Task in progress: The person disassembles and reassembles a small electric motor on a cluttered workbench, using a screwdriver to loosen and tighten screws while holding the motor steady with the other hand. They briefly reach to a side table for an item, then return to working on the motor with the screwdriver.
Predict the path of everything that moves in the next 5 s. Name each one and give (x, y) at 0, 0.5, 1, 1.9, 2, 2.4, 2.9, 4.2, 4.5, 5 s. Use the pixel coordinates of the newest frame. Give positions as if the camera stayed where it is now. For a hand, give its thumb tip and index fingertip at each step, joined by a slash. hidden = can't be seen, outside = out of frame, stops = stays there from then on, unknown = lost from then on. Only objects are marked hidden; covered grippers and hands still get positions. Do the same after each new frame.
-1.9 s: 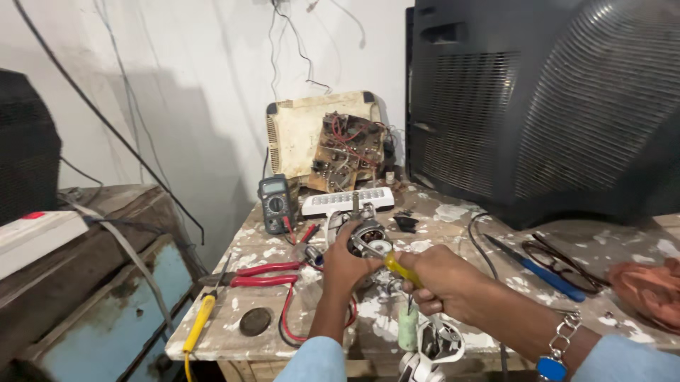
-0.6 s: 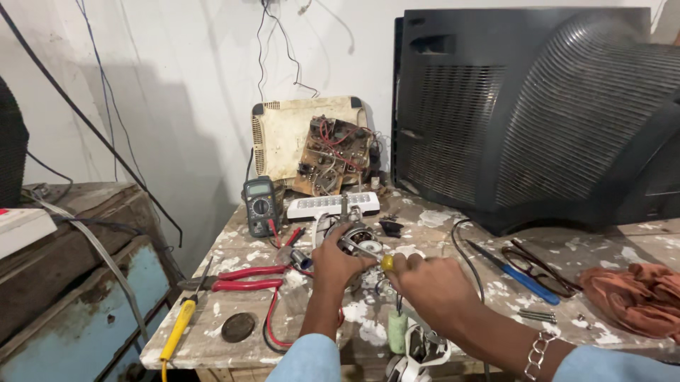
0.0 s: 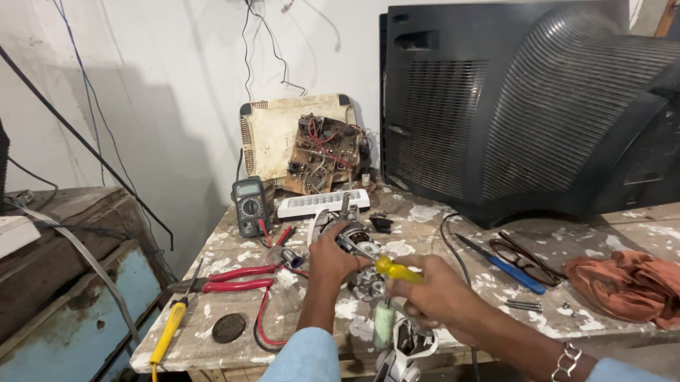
yellow-handled screwdriver: (387, 266) (382, 259) (376, 257) (380, 258) (383, 257) (387, 256) (375, 259) (371, 249) (380, 248) (385, 252)
electric fan motor with white plate: (351, 240) (348, 236) (344, 235) (347, 238) (349, 239) (351, 236) (349, 234) (342, 229) (348, 229) (351, 233)
left hand: (374, 259)/(347, 221) (370, 257)/(346, 221) (366, 256)/(339, 223) (371, 260)/(345, 225) (376, 262)/(349, 225) (377, 262)/(345, 219) (374, 257)/(345, 217) (369, 245)/(336, 215) (377, 249)/(341, 217) (381, 256)/(344, 219)
right hand: (390, 287)/(388, 265) (385, 256)/(391, 276) (378, 254)/(390, 278) (380, 271)/(391, 262) (389, 268)/(391, 246) (399, 253)/(385, 260) (378, 254)/(379, 269) (376, 251)/(386, 257) (377, 250)/(395, 257) (398, 271)/(398, 249)

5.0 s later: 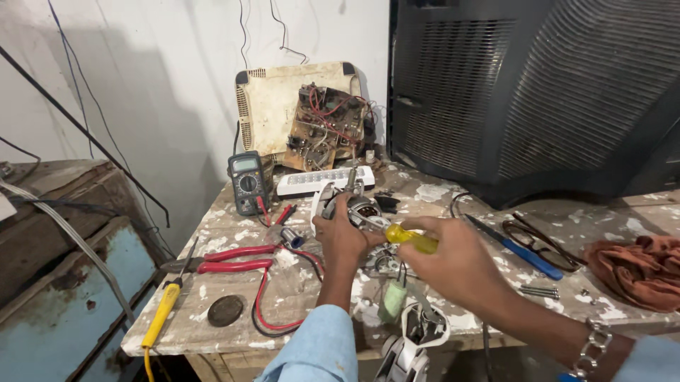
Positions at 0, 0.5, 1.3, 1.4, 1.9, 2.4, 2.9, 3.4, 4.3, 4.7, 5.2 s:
yellow-handled screwdriver: (396, 233) (392, 231) (397, 250) (394, 250) (373, 224) (363, 224) (372, 221) (415, 223) (422, 202) (412, 196) (408, 194)
electric fan motor with white plate: (356, 211) (357, 209) (355, 215) (354, 215) (345, 206) (337, 205) (341, 204) (360, 205) (374, 194) (369, 190) (364, 193)
left hand: (390, 237)/(348, 195) (384, 229)/(322, 194) (394, 239)/(328, 202) (392, 236)/(325, 199) (357, 191)/(313, 199) (359, 212)/(304, 186) (368, 223)/(311, 191) (401, 235)/(341, 185) (407, 217)/(357, 170) (406, 206)/(354, 165) (400, 208)/(362, 166)
right hand: (412, 255)/(411, 230) (404, 227)/(391, 243) (408, 252)/(398, 259) (403, 250)/(398, 260) (378, 223)/(371, 232) (368, 227)/(361, 236) (375, 226)/(379, 220) (425, 240)/(424, 219) (425, 202)/(420, 213) (418, 199)/(410, 207) (412, 194)/(406, 200)

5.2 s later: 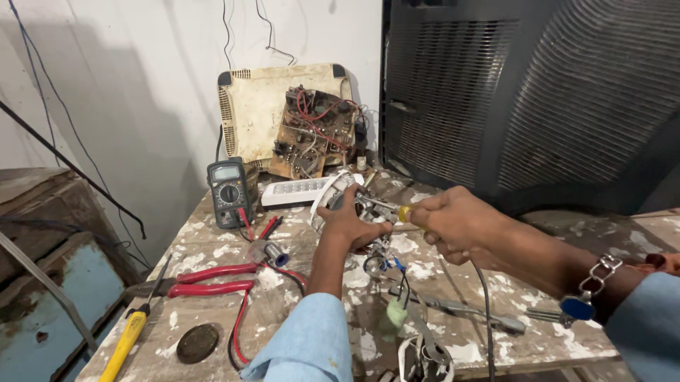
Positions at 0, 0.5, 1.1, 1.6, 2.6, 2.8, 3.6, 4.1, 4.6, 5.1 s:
yellow-handled screwdriver: (404, 213) (402, 212) (401, 211) (404, 216) (419, 218) (431, 210) (410, 214) (394, 209) stops
left hand: (395, 228)/(351, 178) (391, 228)/(349, 180) (390, 225)/(346, 178) (390, 227)/(348, 179) (402, 236)/(361, 183) (402, 231)/(360, 181) (395, 228)/(351, 181) (383, 218)/(348, 179) (384, 224)/(349, 182) (387, 225)/(348, 180)
right hand: (409, 214)/(402, 220) (406, 214)/(405, 214) (403, 218)/(411, 209) (411, 234)/(417, 216) (440, 250)/(412, 219) (442, 225)/(430, 177) (414, 211)/(414, 223) (399, 209)/(397, 225) stops

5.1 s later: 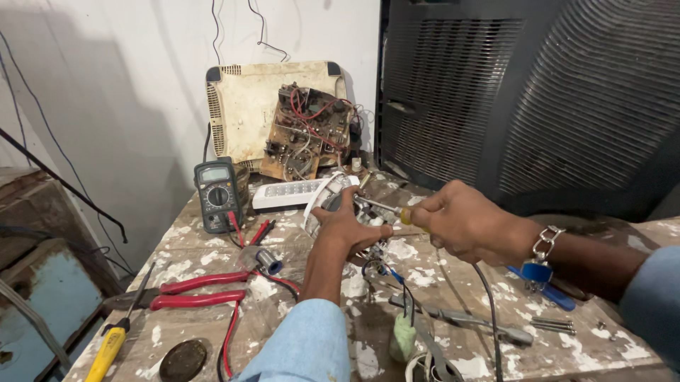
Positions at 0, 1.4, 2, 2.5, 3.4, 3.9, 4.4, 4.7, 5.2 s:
yellow-handled screwdriver: (405, 215) (425, 207) (410, 210) (408, 205) (396, 204) (391, 202) (412, 210) (418, 221) (422, 206)
left hand: (393, 232)/(348, 182) (399, 234)/(350, 181) (396, 233)/(346, 180) (397, 226)/(344, 177) (389, 222)/(336, 179) (386, 219)/(330, 179) (397, 230)/(341, 179) (404, 237)/(348, 179) (394, 248)/(346, 189)
right hand: (408, 215)/(406, 235) (442, 210)/(434, 189) (418, 214)/(414, 224) (412, 207)/(409, 219) (399, 205)/(404, 225) (395, 210)/(396, 201) (436, 224)/(418, 199) (442, 239)/(406, 209) (424, 212)/(414, 169)

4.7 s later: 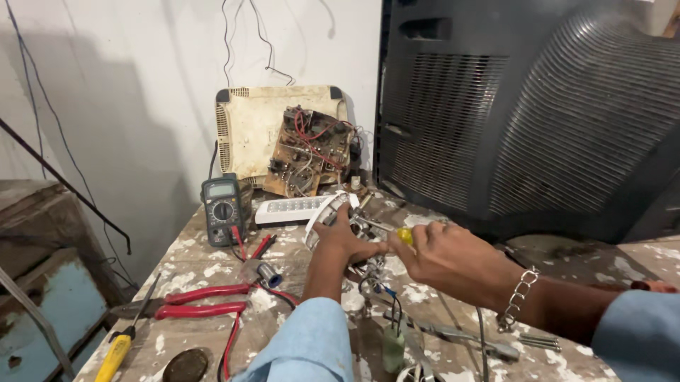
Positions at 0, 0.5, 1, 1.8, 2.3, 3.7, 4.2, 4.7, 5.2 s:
yellow-handled screwdriver: (404, 236) (405, 223) (391, 225) (440, 259) (447, 291) (396, 226) (396, 235) (405, 240) (428, 272)
electric fan motor with white plate: (344, 226) (348, 231) (350, 231) (366, 242) (372, 249) (355, 246) (355, 252) (362, 257) (367, 251)
left hand: (393, 250)/(344, 196) (384, 261)/(342, 205) (388, 264)/(345, 206) (405, 286)/(362, 214) (409, 290)/(348, 230) (345, 274)/(337, 268) (346, 278)/(339, 272) (373, 285)/(340, 256) (377, 280)/(358, 251)
right hand: (425, 253)/(394, 225) (406, 228)/(398, 190) (384, 225)/(416, 243) (443, 271)/(439, 251) (458, 321)/(449, 281) (361, 288)/(385, 240) (370, 277)/(385, 255) (386, 276)/(388, 258) (436, 292)/(441, 273)

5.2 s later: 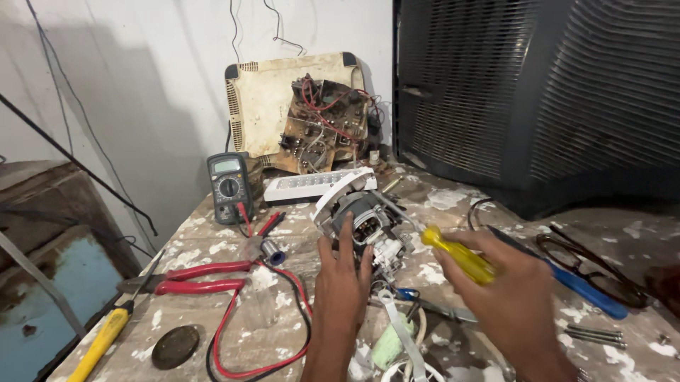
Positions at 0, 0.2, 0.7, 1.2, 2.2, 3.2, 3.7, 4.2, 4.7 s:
yellow-handled screwdriver: (432, 237) (453, 256) (454, 259) (446, 272) (440, 281) (438, 276) (437, 271) (437, 265) (424, 260)
left hand: (369, 249)/(347, 214) (372, 251)/(351, 215) (375, 253)/(371, 219) (374, 254)/(371, 219) (373, 258)/(371, 222) (365, 264)/(368, 240) (373, 276)/(361, 237) (360, 205)/(350, 162) (386, 170)/(355, 167)
right hand: (442, 262)/(451, 238) (467, 282)/(480, 258) (469, 286)/(478, 262) (458, 306)/(465, 286) (453, 313)/(462, 296) (470, 298)/(457, 289) (461, 277)/(452, 288) (450, 270)/(437, 263) (413, 265)/(410, 238)

